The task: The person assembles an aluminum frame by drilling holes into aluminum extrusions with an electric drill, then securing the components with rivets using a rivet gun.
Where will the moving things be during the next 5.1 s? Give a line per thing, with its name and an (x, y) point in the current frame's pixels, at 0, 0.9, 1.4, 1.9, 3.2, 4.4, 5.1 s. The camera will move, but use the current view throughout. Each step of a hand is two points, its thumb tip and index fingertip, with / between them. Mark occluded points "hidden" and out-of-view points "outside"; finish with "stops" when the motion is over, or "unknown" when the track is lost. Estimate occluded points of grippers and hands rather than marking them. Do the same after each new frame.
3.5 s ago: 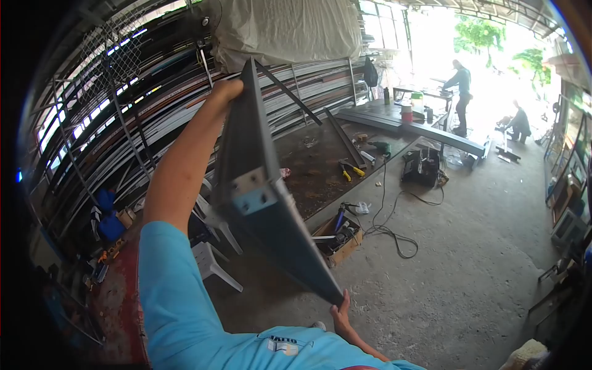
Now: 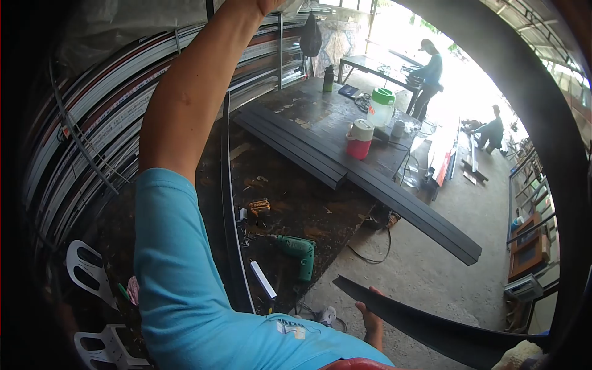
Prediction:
dark aluminum frame: (523, 111) (472, 99) (445, 106) (467, 110) (460, 54) (481, 202) outside
right hand: (355, 305)/(372, 291) (340, 302)/(355, 288) (336, 306)/(350, 290) (336, 306)/(349, 292) (322, 328)/(337, 313) (266, 345)/(310, 322) outside/(264, 351)

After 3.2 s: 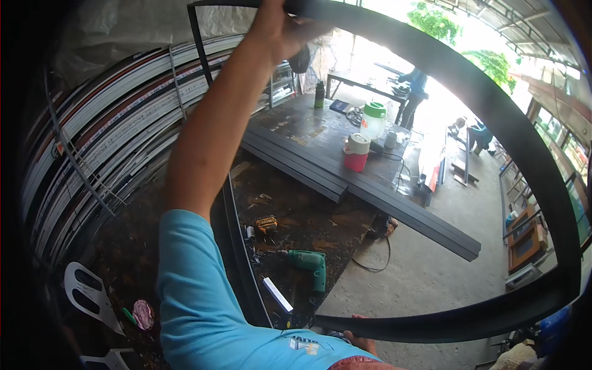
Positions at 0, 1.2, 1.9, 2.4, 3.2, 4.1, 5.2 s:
dark aluminum frame: (462, 79) (488, 194) outside (271, 344) (225, 357) (212, 353) (215, 368)
right hand: (345, 334)/(357, 318) (311, 352)/(350, 322) outside/(326, 353) outside/(276, 355) outside/(269, 361) (273, 369)/(271, 357) (284, 369)/(269, 355)

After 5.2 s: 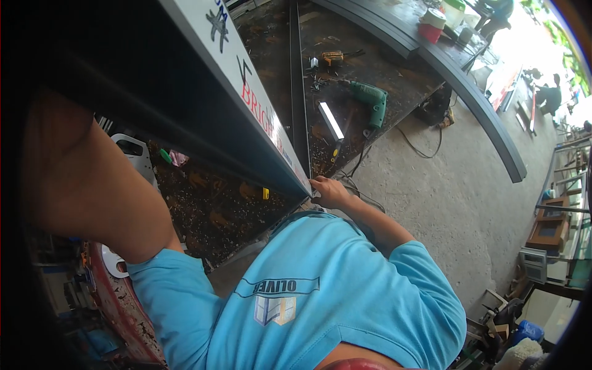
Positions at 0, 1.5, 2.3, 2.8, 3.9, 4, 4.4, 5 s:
dark aluminum frame: (250, 125) (288, 150) (275, 165) (274, 190) (276, 194) (277, 195) (281, 199) (276, 195)
green electric drill: (369, 96) (371, 67) (363, 43) (323, 63) (257, 112) (255, 116) (255, 131) (268, 143)
right hand: (317, 201)/(307, 179) (375, 119)/(388, 99) (381, 86)/(376, 82) (344, 63)/(334, 76) (288, 113)/(284, 122) (288, 120)/(285, 128) (282, 129)/(279, 138) (277, 131)/(275, 141)

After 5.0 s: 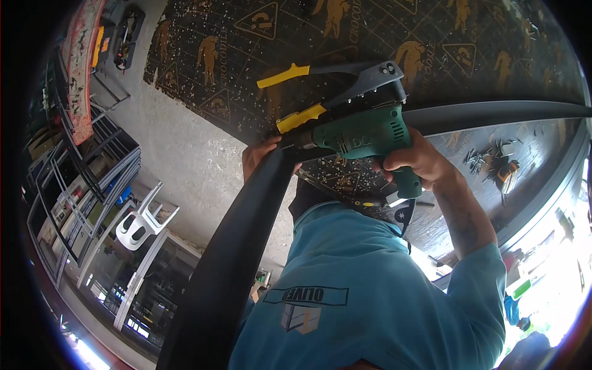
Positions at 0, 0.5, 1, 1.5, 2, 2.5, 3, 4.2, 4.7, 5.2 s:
dark aluminum frame: (279, 157) (279, 160) (278, 160) (275, 159) (276, 160) (276, 160) (277, 159) (286, 150) (289, 149) (283, 159)
green electric drill: (367, 133) (358, 136) (348, 148) (336, 160) (334, 167) (331, 168) (325, 139) (469, 222) (467, 231) (467, 231)
left hand: (296, 164)/(278, 145) (296, 162)/(280, 144) (296, 163)/(277, 142) (293, 160)/(282, 147) (288, 158)/(275, 149) (281, 156)/(280, 145) (292, 154)/(275, 146) (293, 169)/(278, 149) (294, 171)/(276, 151) (280, 189)/(258, 165)
right hand: (388, 166)/(373, 144) (380, 169)/(369, 140) (374, 179)/(362, 136) (369, 191)/(349, 138) (369, 193)/(347, 143) (363, 193)/(340, 141) (359, 173)/(343, 126) (456, 235)/(457, 227) (464, 162)/(465, 153) (441, 164)/(444, 159)

